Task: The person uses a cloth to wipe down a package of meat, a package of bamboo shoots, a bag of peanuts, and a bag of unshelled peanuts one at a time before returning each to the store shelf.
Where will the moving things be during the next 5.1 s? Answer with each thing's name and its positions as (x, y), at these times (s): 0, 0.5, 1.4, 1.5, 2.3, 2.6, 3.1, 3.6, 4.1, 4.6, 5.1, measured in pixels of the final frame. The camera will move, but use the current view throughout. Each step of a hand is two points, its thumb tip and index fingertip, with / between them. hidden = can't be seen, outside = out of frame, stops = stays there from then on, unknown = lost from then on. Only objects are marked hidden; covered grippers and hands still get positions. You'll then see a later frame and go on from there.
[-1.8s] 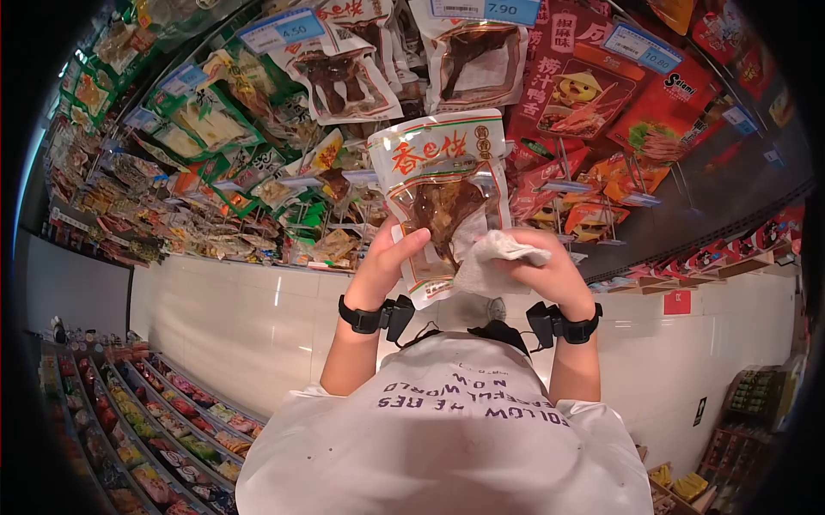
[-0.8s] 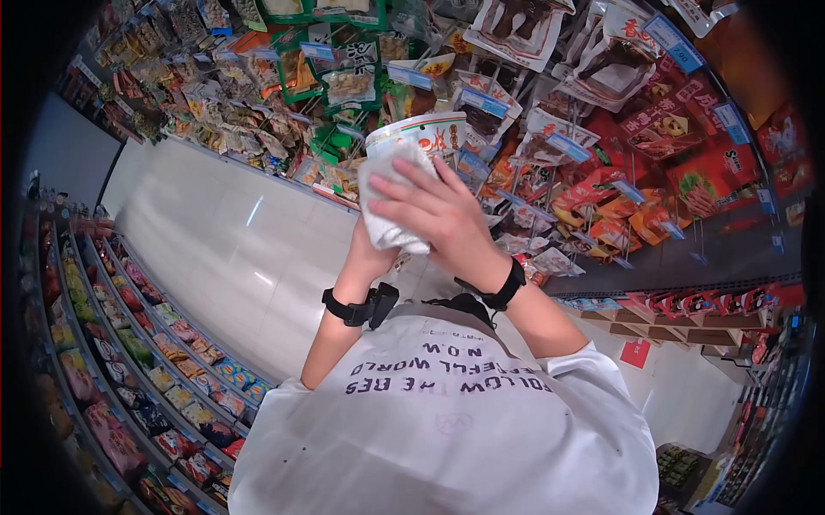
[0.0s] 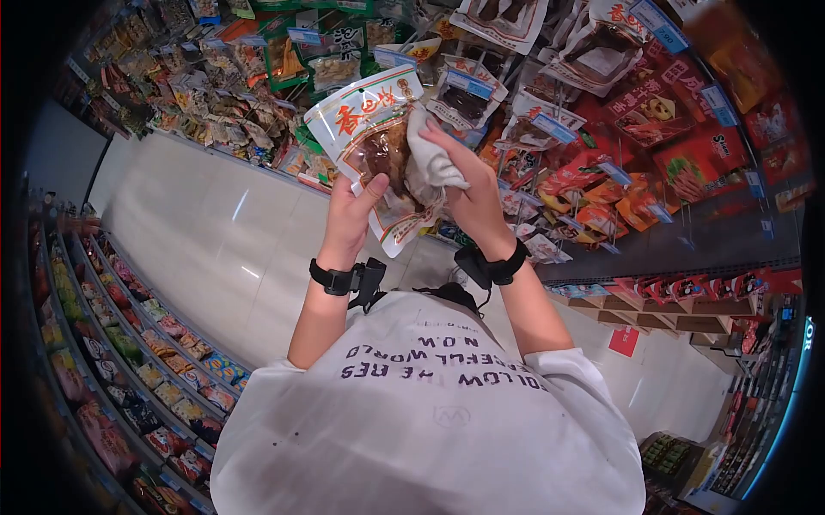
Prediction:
white cloth: (429, 161) (385, 163) (367, 197) (360, 198) (397, 217) (372, 215) (396, 217) (424, 212) (427, 206) (471, 205) (510, 206)
meat package with one large leg: (380, 154) (342, 161) (342, 155) (352, 160) (360, 174) (366, 175) (390, 186) (368, 185) (391, 175) (450, 189) (424, 209)
left hand: (386, 172)/(372, 139) (327, 175)/(345, 156) (329, 172)/(368, 156) (319, 176)/(360, 157) (355, 186)/(385, 168) (402, 223)/(399, 190) (402, 229)/(401, 193) (362, 206)/(366, 174) (389, 192)/(408, 175) (391, 199)/(395, 179) (385, 193)/(402, 187)
right hand: (449, 178)/(427, 133) (414, 187)/(378, 151) (381, 221)/(346, 186) (380, 221)/(340, 191) (407, 229)/(382, 197) (386, 236)/(359, 213) (407, 233)/(385, 210) (444, 225)/(415, 194) (430, 224)/(427, 179) (477, 227)/(477, 198) (521, 201)/(515, 186)

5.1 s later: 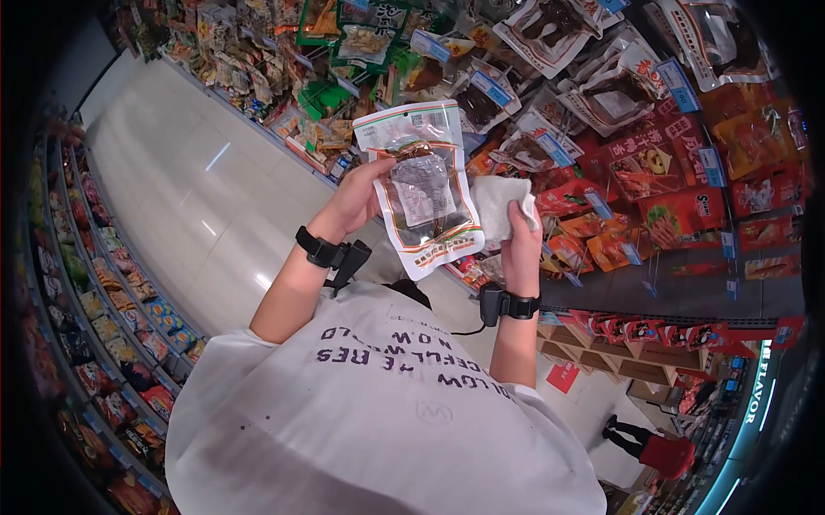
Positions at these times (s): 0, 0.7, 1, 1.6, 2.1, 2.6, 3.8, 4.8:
white cloth: (501, 206) (428, 184) (413, 183) (463, 195) (461, 185) (422, 197) (451, 211) (546, 204)
meat package with one large leg: (421, 187) (438, 201) (431, 196) (404, 169) (420, 163) (407, 150) (439, 158) (498, 149)
left hand: (389, 161)/(407, 161) (418, 216)/(423, 182) (416, 215)/(424, 182) (368, 144)/(388, 145) (385, 143)/(422, 145) (355, 136)/(389, 132) (403, 146)/(426, 146) (474, 157)/(472, 136)
right hand: (514, 204)/(510, 190) (426, 210)/(421, 170) (416, 207)/(407, 172) (469, 229)/(460, 188) (466, 215)/(473, 169) (437, 228)/(419, 190) (455, 243)/(455, 196) (540, 207)/(523, 187)

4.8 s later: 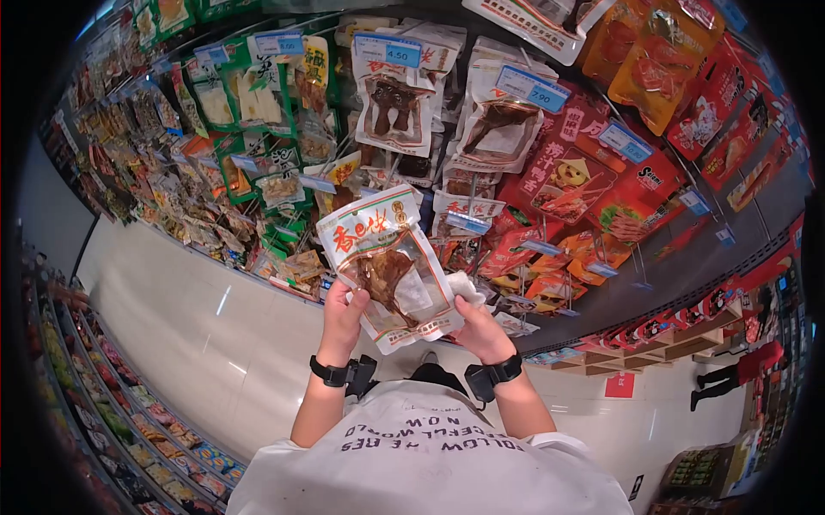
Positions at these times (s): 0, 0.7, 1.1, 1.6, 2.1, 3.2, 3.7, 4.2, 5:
white cloth: (465, 290) (528, 155) (537, 166) (535, 168) (524, 181) (481, 184) (417, 171) (390, 186) (348, 307)
meat package with one large leg: (389, 268) (439, 176) (452, 161) (466, 144) (473, 144) (499, 131) stops
meat package with two small drumsticks: (394, 106) (394, 106) (394, 106) (394, 106) (394, 106) (394, 106) (394, 106) (387, 117) (305, 256)
blue 7.90 price tag: (532, 89) (531, 90) (559, 95) (553, 88) (555, 87) (531, 88) stops
left hand: (363, 292)/(365, 265) (426, 195)/(422, 167) unknown
right hand: (456, 299)/(440, 281) (527, 159)/(525, 129) (536, 182)/(529, 144) (532, 187)/(533, 140) (532, 216)/(529, 165) (482, 201)/(481, 164) (419, 182)/(416, 161) (396, 185)/(399, 165) (348, 312)/(339, 292)

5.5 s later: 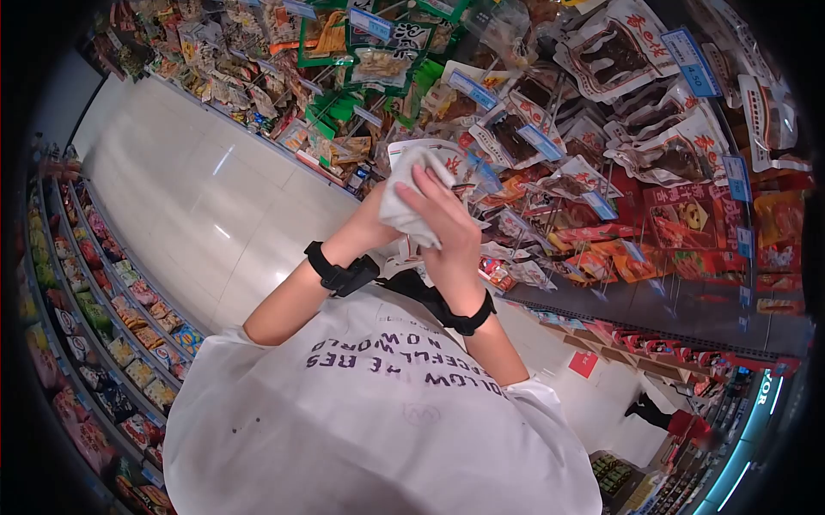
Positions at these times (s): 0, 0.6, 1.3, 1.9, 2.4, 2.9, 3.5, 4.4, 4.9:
white cloth: (414, 197) (399, 190) (382, 201) (386, 182) (383, 186) (408, 177) (402, 192) (394, 188) (376, 193)
meat package with two small drumsticks: (432, 187) (400, 201) (391, 166) (389, 160) (366, 163) (386, 184) (357, 164) (347, 163) (318, 156)
left hand: (427, 220)/(428, 174) (402, 218)/(409, 182) (343, 141)/(385, 140) (364, 151)/(387, 151) (338, 132)/(362, 132) (370, 158)/(391, 154) (330, 143)/(352, 133) (327, 145)/(360, 133) (282, 151)/(317, 129)
right hand: (424, 228)/(404, 187) (415, 223)/(384, 189) (393, 236)/(366, 209) (393, 200)/(381, 167) (393, 216)/(375, 175) (419, 190)/(401, 151) (418, 210)/(395, 177) (402, 204)/(393, 172) (384, 207)/(369, 180)

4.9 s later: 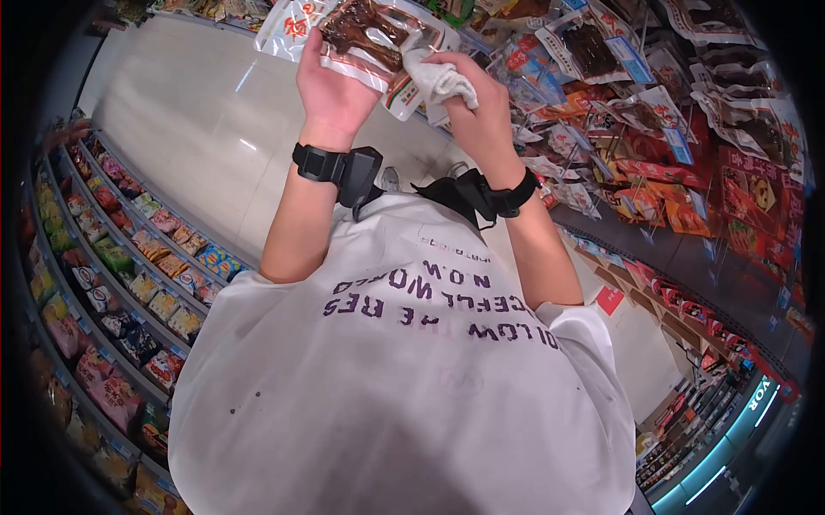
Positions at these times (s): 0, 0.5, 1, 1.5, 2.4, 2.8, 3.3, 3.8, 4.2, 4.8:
white cloth: (440, 81) (424, 102) (498, 114) (486, 84) (513, 134) (547, 113) (487, 62) (477, 76) (472, 89) (421, 141)
meat package with two small drumsticks: (361, 39) (403, 60) (385, 58) (405, 64) (464, 104) (459, 97) (460, 115) (445, 95) (453, 100) (428, 87)
left hand: (314, 34)/(361, 6) (370, 52)/(423, 45) (358, 45)/(397, 35) (365, 44)/(421, 34) (403, 42)/(450, 44) (443, 52)/(459, 41) (451, 90)/(460, 61) (407, 52)/(438, 43) (393, 51)/(440, 45) (364, 47)/(424, 43)
right hand: (448, 100)/(432, 64) (434, 133)/(414, 112) (499, 121)/(492, 96) (475, 102)/(474, 69) (482, 140)/(471, 118) (555, 103)/(550, 91) (496, 97)/(475, 45) (486, 107)/(468, 47) (476, 107)/(462, 60) (439, 166)/(402, 129)

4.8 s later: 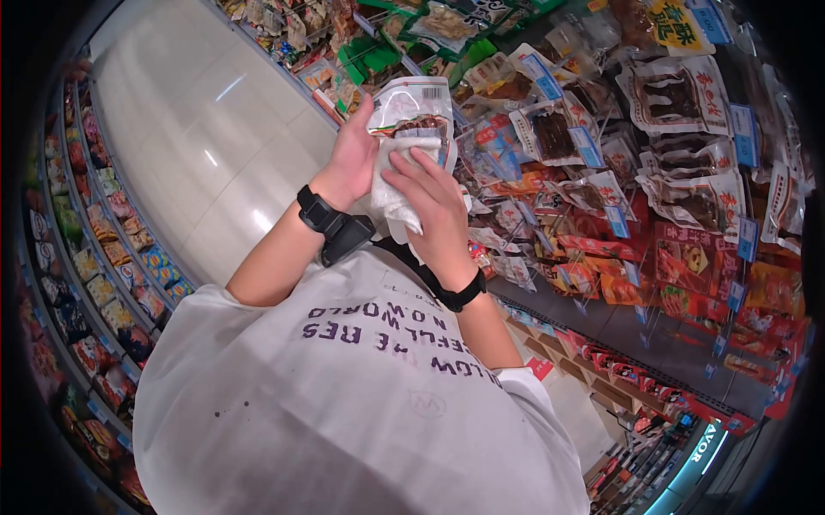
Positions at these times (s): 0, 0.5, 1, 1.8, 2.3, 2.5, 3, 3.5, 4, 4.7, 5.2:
white cloth: (401, 188) (445, 170) (425, 192) (400, 200) (501, 176) (489, 168) (579, 185) (645, 203) (722, 180) (735, 180) (730, 176)
meat package with two small drumsticks: (415, 144) (425, 156) (404, 131) (404, 115) (428, 128) (479, 108) (556, 174) (605, 110) (665, 114) (692, 111) (685, 110)
left hand: (374, 95)/(422, 106) (396, 101)/(434, 109) (387, 92)/(420, 93) (369, 78)/(408, 78) (410, 95)/(438, 93) (496, 145)/(504, 117) (530, 175)/(559, 133) (581, 126)/(612, 92) (655, 123)/(678, 91) (694, 135)/(676, 99) (679, 134)/(669, 104)
right hand: (410, 214)/(390, 174) (444, 191)/(451, 150) (431, 217)/(424, 181) (404, 231)/(385, 199) (495, 197)/(509, 159) (464, 185)/(508, 138) (553, 204)/(558, 181) (654, 207)/(659, 197) (713, 172)/(738, 158) (726, 172)/(746, 164) (723, 174)/(741, 156)

